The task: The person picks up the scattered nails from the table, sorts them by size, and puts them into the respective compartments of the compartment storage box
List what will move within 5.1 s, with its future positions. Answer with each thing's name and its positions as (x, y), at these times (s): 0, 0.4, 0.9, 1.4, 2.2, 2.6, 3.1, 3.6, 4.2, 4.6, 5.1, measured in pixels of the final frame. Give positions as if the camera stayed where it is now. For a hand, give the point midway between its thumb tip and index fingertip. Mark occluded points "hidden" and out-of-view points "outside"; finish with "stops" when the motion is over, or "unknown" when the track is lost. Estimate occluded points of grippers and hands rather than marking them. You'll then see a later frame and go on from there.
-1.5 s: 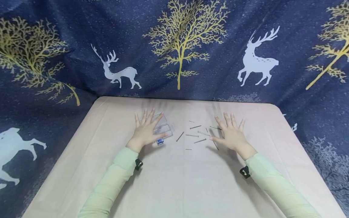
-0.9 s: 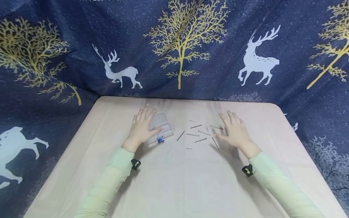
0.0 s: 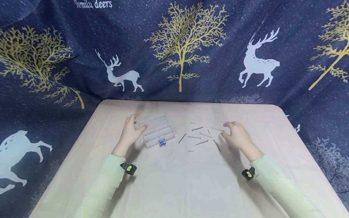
left hand: (141, 119) (138, 128) (141, 137) (142, 140) stops
right hand: (223, 129) (220, 135) (215, 141) (213, 142) (213, 142) (214, 143) (214, 142) (216, 139) (220, 140) stops

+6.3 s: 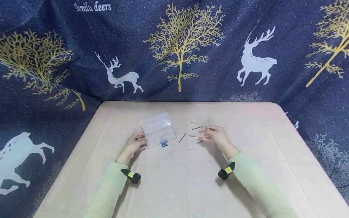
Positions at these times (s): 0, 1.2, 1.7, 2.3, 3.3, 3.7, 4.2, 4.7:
long metal nail: (198, 134) (177, 126) (171, 127) (166, 128) (166, 129) (166, 133) stops
right hand: (203, 130) (182, 122) (176, 124) (168, 125) (169, 127) (173, 127) (178, 132) (176, 143)

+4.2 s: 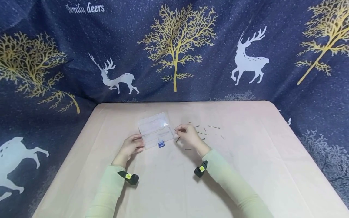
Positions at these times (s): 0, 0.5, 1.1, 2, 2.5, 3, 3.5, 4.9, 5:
long dark metal nail: (178, 139) hidden hidden hidden hidden (177, 133) (174, 127) (162, 129) (161, 130)
right hand: (175, 132) (173, 143) (176, 144) (174, 142) (174, 138) (177, 127) (179, 124) (165, 127) (165, 128)

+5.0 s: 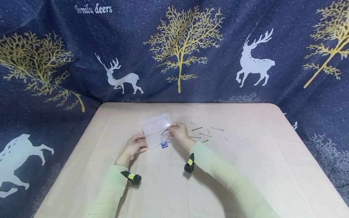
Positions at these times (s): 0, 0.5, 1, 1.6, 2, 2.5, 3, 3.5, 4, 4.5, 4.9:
right hand: (168, 128) (168, 129) (170, 127) (177, 128) (185, 131) (194, 135) (198, 138) (200, 138) (200, 138) (201, 135) (200, 135)

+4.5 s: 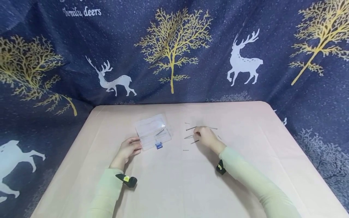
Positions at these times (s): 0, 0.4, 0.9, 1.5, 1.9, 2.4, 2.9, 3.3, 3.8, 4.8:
long silver nail: (190, 136) (190, 136) (189, 136) (185, 133) (179, 129) (170, 127) (164, 129) (163, 131) (162, 131) (162, 134)
right hand: (194, 135) (194, 134) (194, 133) (190, 130) (185, 126) (176, 125) (170, 127) (168, 128) (165, 127) (177, 141)

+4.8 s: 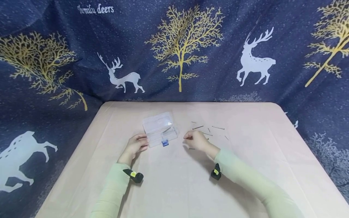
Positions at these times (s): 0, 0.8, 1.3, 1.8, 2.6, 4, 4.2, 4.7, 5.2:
short thin nail: (192, 149) hidden hidden hidden (187, 141) (170, 134) stops
right hand: (184, 140) (189, 149) (190, 149) (190, 147) (187, 140) (171, 131) (171, 131) (179, 129) (192, 132)

